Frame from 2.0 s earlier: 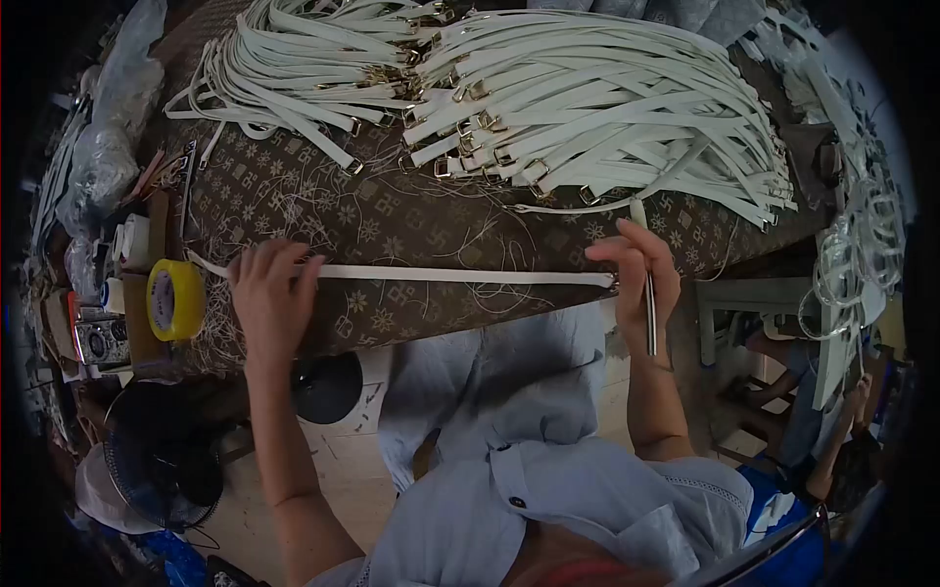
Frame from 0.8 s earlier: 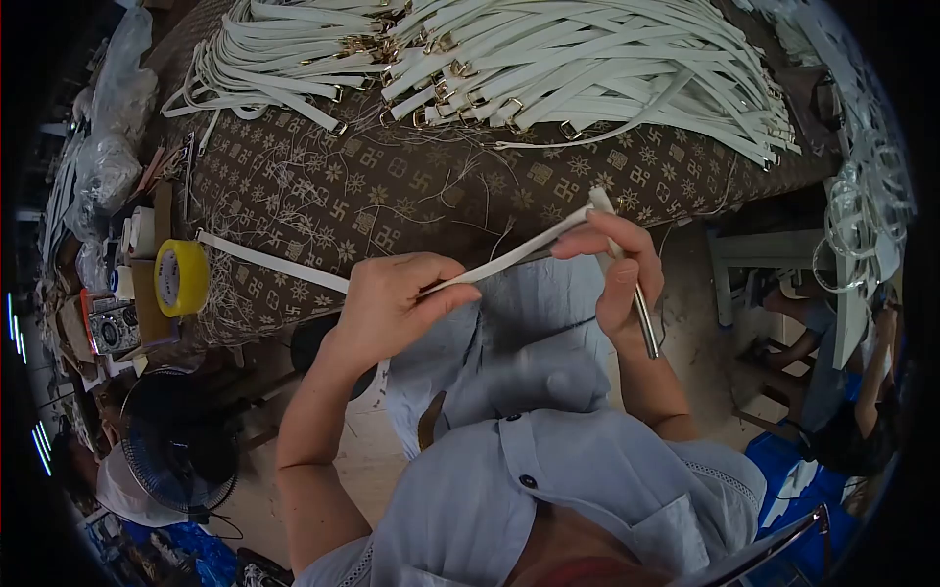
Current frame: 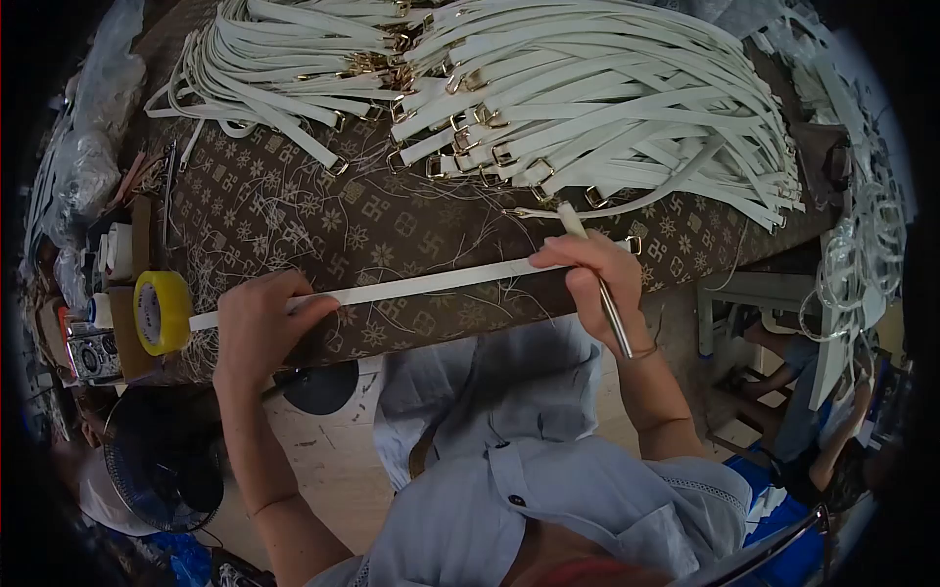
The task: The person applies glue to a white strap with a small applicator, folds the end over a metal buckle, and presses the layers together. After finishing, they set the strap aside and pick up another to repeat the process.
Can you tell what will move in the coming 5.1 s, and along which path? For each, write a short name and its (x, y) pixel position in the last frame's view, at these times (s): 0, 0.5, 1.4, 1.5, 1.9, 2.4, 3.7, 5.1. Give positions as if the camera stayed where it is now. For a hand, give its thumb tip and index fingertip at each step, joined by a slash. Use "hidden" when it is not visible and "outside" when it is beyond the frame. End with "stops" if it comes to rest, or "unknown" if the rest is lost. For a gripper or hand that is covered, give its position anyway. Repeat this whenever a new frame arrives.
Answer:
white strap with gold buckle: (419, 285) (401, 277) (407, 318) (404, 324) (445, 381) (419, 281) (411, 314) (413, 295)
metal applicator tool with cream grip: (598, 279) (593, 264) (599, 290) (612, 301) (687, 353) (611, 271) (614, 294) (605, 262)
left hand: (330, 307)/(304, 300) (194, 249)/(174, 252) (462, 324)/(460, 317) (479, 343)/(484, 324) (446, 313)/(454, 243) (323, 304)/(345, 271) (462, 309)/(468, 295) (484, 303)/(497, 261)
right hand: (557, 273)/(546, 243) (575, 252)/(539, 212) (556, 267)/(567, 230) (569, 287)/(579, 245) (658, 373)/(647, 309) (592, 232)/(589, 222) (623, 298)/(557, 249) (623, 232)/(543, 231)

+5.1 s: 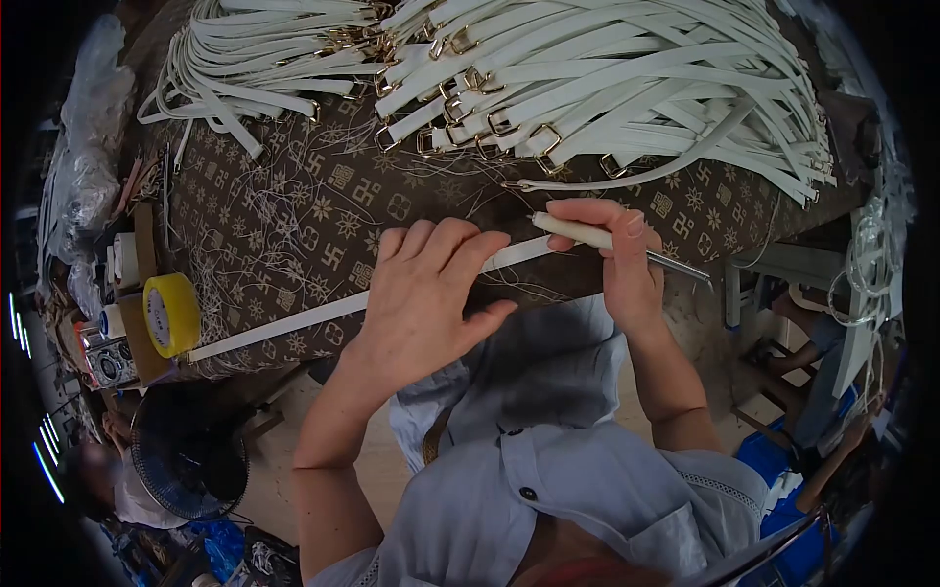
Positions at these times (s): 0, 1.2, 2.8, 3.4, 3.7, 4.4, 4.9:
white strap with gold buckle: (404, 289) (390, 292) (387, 294) (417, 354) (437, 365) (412, 320) (392, 271)
left hand: (487, 290)/(498, 244) (475, 279)/(460, 229) (506, 300)/(488, 282) (499, 354)/(490, 357) (461, 362)/(468, 333) (305, 358)/(282, 348) (413, 256)/(406, 228)

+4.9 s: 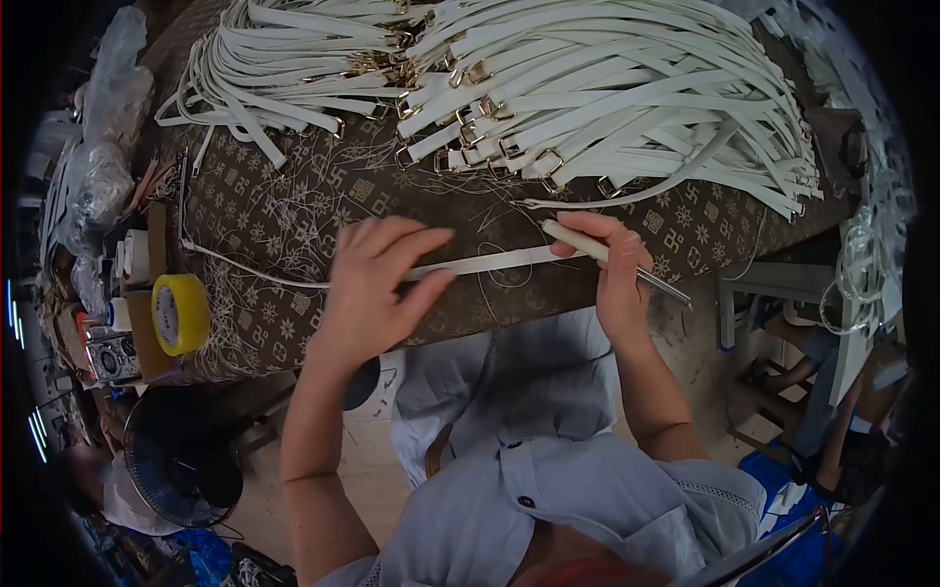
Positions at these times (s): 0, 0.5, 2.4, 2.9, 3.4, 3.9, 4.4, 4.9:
white strap with gold buckle: (411, 274) (406, 274) (387, 280) (386, 280) (402, 274) (403, 272) (389, 283) (370, 288)
metal applicator tool with cream grip: (617, 260) (608, 274) (583, 281) (583, 283) (606, 267) (611, 260) (595, 268) (569, 285)
left hand: (430, 263)/(425, 237) (493, 261)/(488, 255) unknown
right hand: (627, 234)/(564, 218) (546, 272)/(546, 239) (528, 279)/(525, 256) (527, 278)/(524, 256) (545, 267)/(547, 243) (555, 256)/(556, 232) (536, 268)/(535, 246) (512, 286)/(510, 265)

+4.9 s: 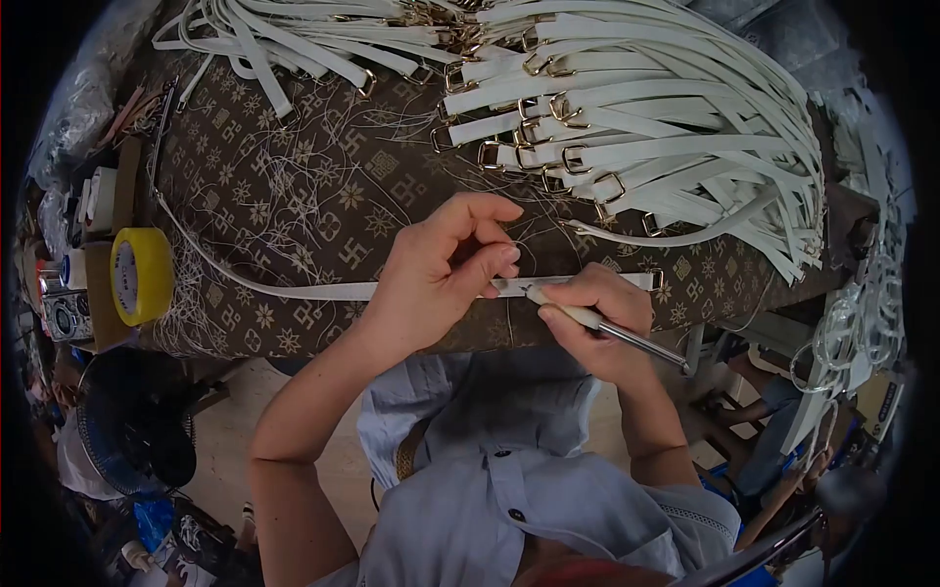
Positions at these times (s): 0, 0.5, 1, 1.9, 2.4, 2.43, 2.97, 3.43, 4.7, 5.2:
white strap with gold buckle: (379, 291) (377, 291) (377, 292) (404, 275) (430, 284) (431, 285) (419, 264) (410, 262) (388, 257) (386, 259)
metal applicator tool with cream grip: (605, 327) (602, 329) (601, 330) (657, 317) (637, 294) (640, 292) (629, 319) (635, 328) (596, 338) (597, 339)
right hand: (541, 314)/(549, 293) (538, 310)/(545, 290) (538, 308)/(544, 290) (604, 300)/(607, 276) (578, 272)/(590, 246) (582, 268)/(594, 242) (572, 295)/(582, 268) (575, 309)/(587, 284) (538, 315)/(546, 296) (539, 313)/(547, 294)

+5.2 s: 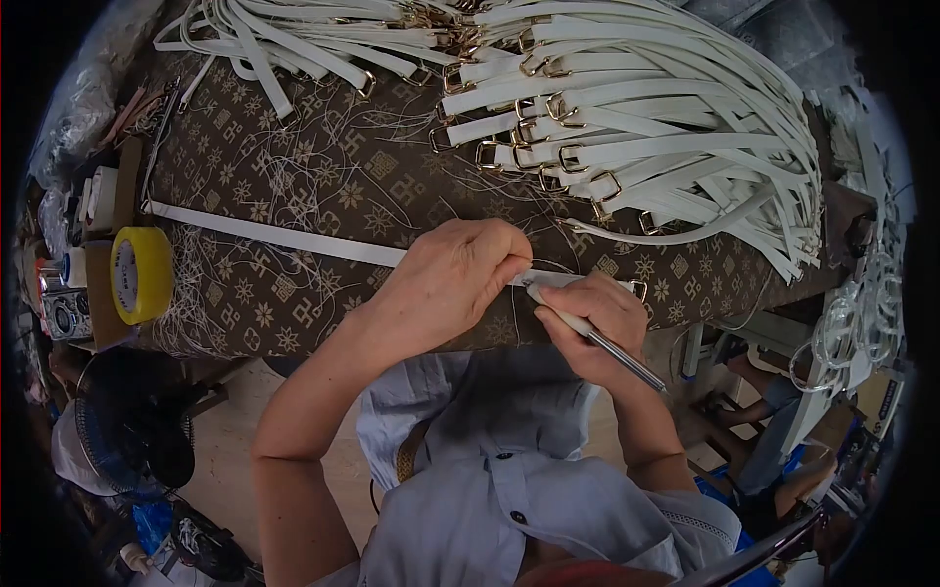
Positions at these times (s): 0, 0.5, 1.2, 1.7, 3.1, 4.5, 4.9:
white strap with gold buckle: (385, 257) (389, 250) (370, 247) (362, 243) (367, 245) (457, 288) (471, 293)
metal applicator tool with cream grip: (595, 336) (611, 334) (590, 309) (574, 313) (607, 296) (760, 322) (794, 318)
left hand: (520, 265)/(513, 255) (464, 280)/(486, 228) (470, 271)/(464, 260) (472, 262)/(459, 248) (444, 366)/(442, 348) (361, 297)/(337, 285) (277, 309)/(266, 303)
right hand: (536, 311)/(544, 292) (549, 313)/(559, 295) (521, 300)/(525, 282) (508, 300)/(512, 281) (537, 289)/(541, 264) (745, 270)/(761, 258) (791, 262)/(807, 257)

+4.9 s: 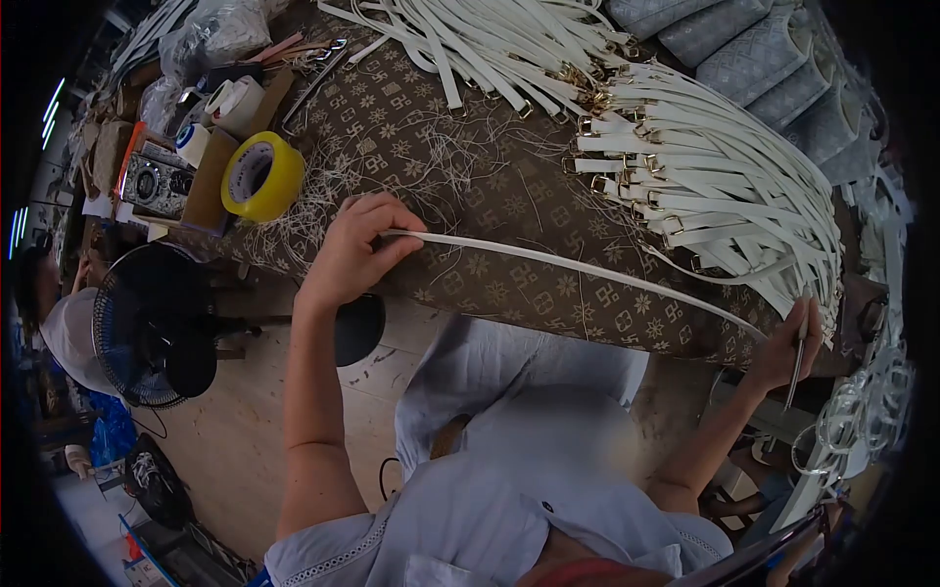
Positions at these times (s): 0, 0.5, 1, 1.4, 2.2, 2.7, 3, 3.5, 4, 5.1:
white strap with gold buckle: (580, 266) (638, 260) (784, 131) hidden hidden hidden hidden hidden hidden hidden
metal applicator tool with cream grip: (801, 349) (827, 350) (886, 251) (857, 320) (720, 346) (716, 334) (697, 341) (692, 324) (692, 318) (681, 343)
white strap with gold buckle: (433, 37) (433, 37) (433, 37) (426, 15) (502, 113) (553, 255) (529, 257) (542, 248) (546, 264) (538, 268)
left hand: (416, 239)/(411, 230) (442, 213)/(445, 210) (667, 90)/(673, 78) (441, 24)/(431, 6) (640, 291)/(640, 288) (347, 172)/(354, 155) (369, 194)/(363, 195) (611, 292)/(626, 265) (602, 302)/(606, 284) (594, 308)/(606, 289)
right hand: (800, 303)/(813, 300) (835, 302)/(848, 300) (885, 195)/(895, 191) (856, 287)/(868, 280) (714, 305)/(734, 291) (704, 294)/(723, 285) (673, 299)/(694, 286) (660, 295)/(676, 277) (657, 289)/(672, 270) (646, 311)/(670, 292)

